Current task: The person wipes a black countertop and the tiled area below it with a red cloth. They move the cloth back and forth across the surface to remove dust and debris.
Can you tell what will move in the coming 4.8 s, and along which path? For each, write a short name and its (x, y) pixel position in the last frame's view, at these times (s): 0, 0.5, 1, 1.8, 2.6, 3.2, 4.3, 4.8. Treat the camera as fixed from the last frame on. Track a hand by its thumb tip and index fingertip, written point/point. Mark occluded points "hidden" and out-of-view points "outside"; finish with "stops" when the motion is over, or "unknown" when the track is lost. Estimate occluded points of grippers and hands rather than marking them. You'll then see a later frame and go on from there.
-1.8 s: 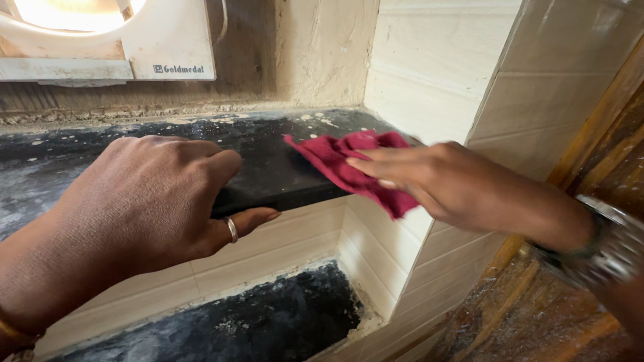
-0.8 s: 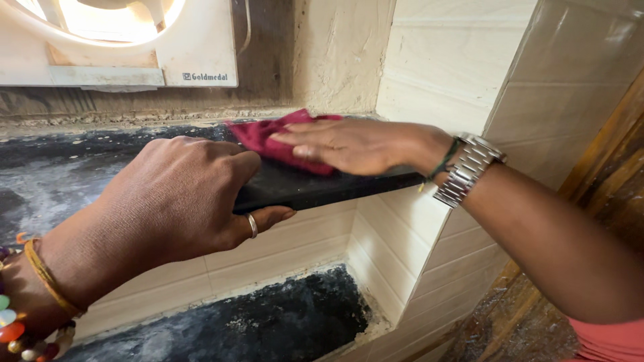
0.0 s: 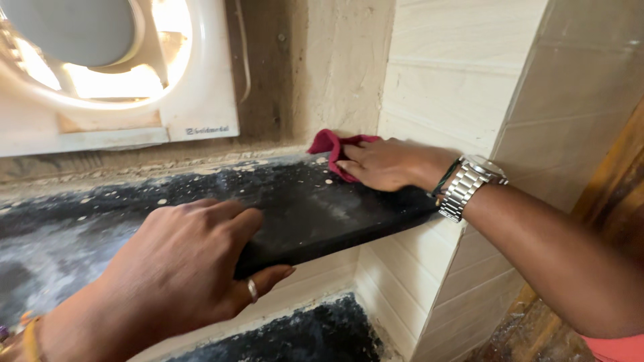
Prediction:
red cloth: (337, 151) (343, 158) (307, 172) (351, 202) (319, 183) (206, 194) outside (78, 281)
left hand: (279, 276)/(225, 257) (280, 281)/(233, 250) (286, 278)/(228, 245) (284, 277)/(245, 207) (56, 355)/outside outside outside outside
right hand: (345, 165)/(347, 154) (340, 179)/(362, 176) (305, 189)/(296, 169) (366, 245)/(349, 206) (329, 200)/(317, 172) (193, 217)/(209, 177) outside outside/(41, 292)

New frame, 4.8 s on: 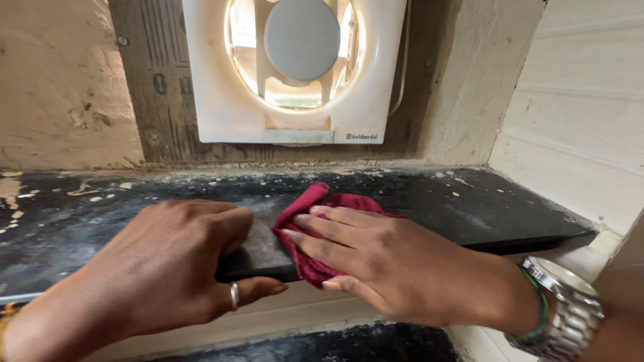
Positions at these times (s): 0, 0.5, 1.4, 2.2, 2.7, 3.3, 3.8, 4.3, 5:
red cloth: (320, 229) (441, 219) (530, 216) (433, 190) (334, 172) (260, 184) (213, 211) (193, 266) (373, 227)
left hand: (274, 292)/(223, 256) (256, 293)/(198, 267) (247, 290)/(195, 260) (186, 306)/(103, 278) (154, 306)/(71, 272) (143, 311)/(89, 272) (143, 313)/(100, 269) (138, 310)/(102, 262) (132, 316)/(66, 276)
right hand: (331, 291)/(295, 232) (454, 272)/(427, 217) (536, 256)/(526, 203) (441, 211)/(427, 183) (309, 200)/(322, 169) (223, 204)/(249, 174) (194, 210)/(205, 176) (203, 314)/(185, 234) (384, 239)/(369, 207)

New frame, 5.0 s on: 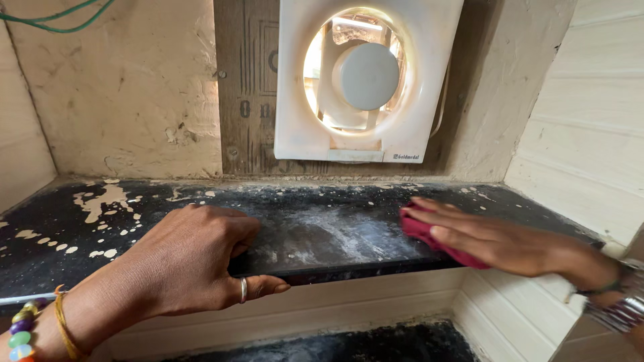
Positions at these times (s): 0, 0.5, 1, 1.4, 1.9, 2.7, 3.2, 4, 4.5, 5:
red cloth: (428, 229) (286, 267) (327, 245) (374, 238) (537, 228) (463, 189) (381, 186) (390, 245) (521, 188) (380, 214)
left hand: (276, 293)/(222, 263) (273, 289)/(244, 254) (283, 289)/(232, 254) (274, 286)/(215, 255) (264, 291)/(211, 259) (326, 280)/(266, 266) (329, 283)/(270, 268) (330, 282)/(274, 265) (316, 280)/(261, 265) (304, 280)/(252, 256)
right hand: (445, 237)/(418, 213) (322, 298)/(269, 252) (354, 263)/(318, 217) (397, 258)/(379, 228) (546, 260)/(537, 223) (485, 195)/(467, 181) (401, 204)/(384, 186) (434, 270)/(394, 247) (544, 200)/(525, 187) (428, 240)/(379, 226)

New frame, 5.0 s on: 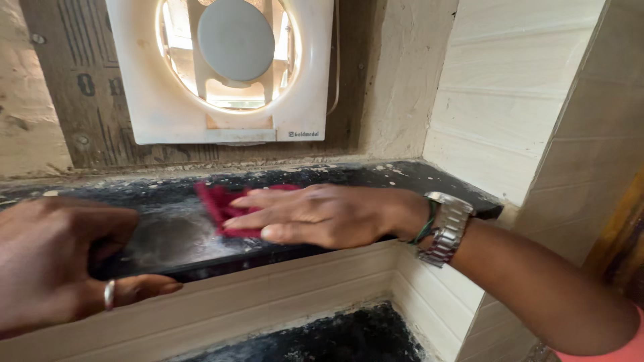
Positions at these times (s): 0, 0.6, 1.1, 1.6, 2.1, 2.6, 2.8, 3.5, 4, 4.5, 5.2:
red cloth: (233, 208) (414, 162) (382, 191) (186, 188) (82, 218) (33, 221) (37, 199) outside outside outside outside
left hand: (159, 293)/(79, 274) (144, 326)/(93, 292) (171, 293)/(94, 283) (2, 342)/outside outside outside outside outside outside outside outside
right hand: (281, 233)/(246, 222) (417, 174)/(419, 175) (403, 201)/(383, 188) (201, 207)/(208, 183) (51, 218)/(75, 203) (35, 238)/outside (50, 217)/(16, 200) outside outside outside outside

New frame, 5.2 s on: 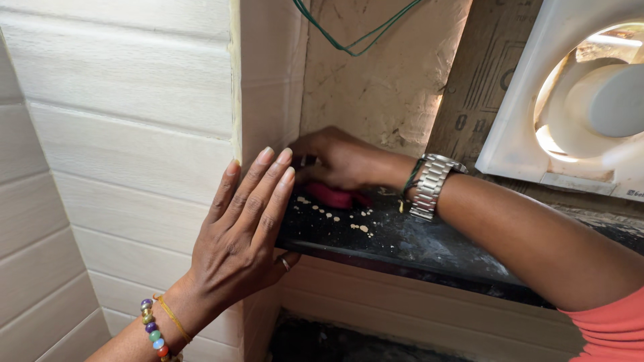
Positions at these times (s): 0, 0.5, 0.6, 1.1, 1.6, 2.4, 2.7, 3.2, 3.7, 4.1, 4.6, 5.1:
red cloth: (330, 194) (266, 229) (265, 238) (320, 185) (332, 280) (371, 308) (462, 210) (411, 303) (381, 196) (358, 181) (371, 210) (309, 180)
left hand: (294, 243)/(288, 171) (296, 285)/(268, 167) (293, 292)/(266, 164) (297, 306)/(268, 166) (301, 301)/(274, 172) (315, 270)/(303, 188) (319, 267)/(303, 186) (308, 270)/(298, 186) (281, 233)/(278, 185) (290, 237)/(287, 175) (288, 245)/(286, 176) (271, 224)/(284, 174)
right hand: (301, 180)/(291, 162) (275, 215)/(256, 207) (273, 221)/(252, 216) (301, 173)/(295, 154) (339, 267)/(325, 266) (415, 283)/(392, 285) (440, 194)/(423, 179) (443, 283)/(420, 285) (361, 172)/(361, 168) (354, 179)/(360, 164) (374, 203)/(351, 192) (301, 177)/(297, 166)

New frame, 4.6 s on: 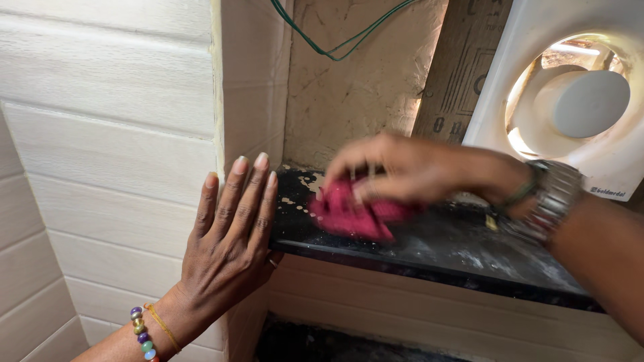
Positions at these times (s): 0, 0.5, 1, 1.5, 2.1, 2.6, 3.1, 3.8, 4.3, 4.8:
red cloth: (354, 209) (293, 182) (363, 293) (271, 214) (308, 168) (307, 181) (265, 233) (286, 189) (327, 232) (281, 214)
left hand: (273, 245)/(270, 176) (256, 225)/(269, 175) (282, 266)/(264, 179) (253, 249)/(253, 178) (243, 249)/(261, 180) (253, 248)/(266, 186) (212, 288)/(239, 177) (222, 260)/(248, 178) (216, 267)/(245, 170) (208, 256)/(245, 180)
right hand: (357, 202)/(334, 193) (285, 179)/(282, 169) (360, 273)/(341, 276) (272, 209)/(258, 196) (310, 162)/(303, 148) (311, 172)/(298, 164) (269, 222)/(249, 215) (283, 177)/(284, 168) (326, 212)/(308, 208) (282, 198)/(275, 188)

